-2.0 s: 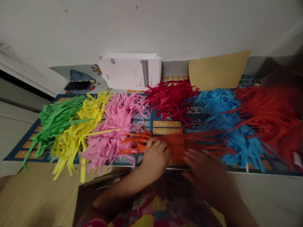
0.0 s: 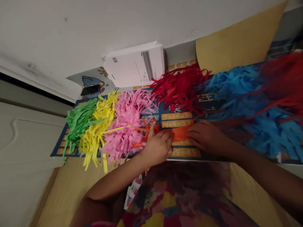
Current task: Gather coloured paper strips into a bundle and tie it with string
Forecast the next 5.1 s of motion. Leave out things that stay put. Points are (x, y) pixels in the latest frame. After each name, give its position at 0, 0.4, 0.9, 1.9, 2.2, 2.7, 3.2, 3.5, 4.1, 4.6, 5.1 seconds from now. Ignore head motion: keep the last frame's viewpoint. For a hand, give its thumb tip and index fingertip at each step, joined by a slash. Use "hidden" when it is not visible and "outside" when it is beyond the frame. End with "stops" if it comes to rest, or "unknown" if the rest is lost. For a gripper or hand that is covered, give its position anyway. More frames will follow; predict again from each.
left hand: (172, 145)/(175, 138) (168, 140)/(170, 139) (169, 136)/(167, 136) (170, 136)/(171, 135) (173, 136)/(170, 134) (166, 134)/(166, 134) (166, 132)/(164, 134) (166, 131)/(165, 130) (172, 132)/(169, 133) (166, 132)/(165, 133) (171, 135)/(173, 134)
right hand: (191, 138)/(188, 138) (188, 140)/(186, 137) (187, 129)/(190, 133) (186, 132)/(184, 133) (183, 129)/(186, 132) (191, 131)/(191, 133) (189, 129)/(193, 132) (190, 129)/(190, 130) (179, 131)/(181, 130) (187, 130)/(188, 131) (181, 131)/(182, 134)

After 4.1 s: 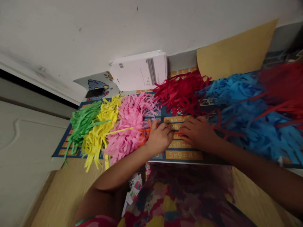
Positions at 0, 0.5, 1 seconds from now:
right hand: (181, 133)/(183, 133) (189, 133)/(190, 134) (183, 134)/(184, 137)

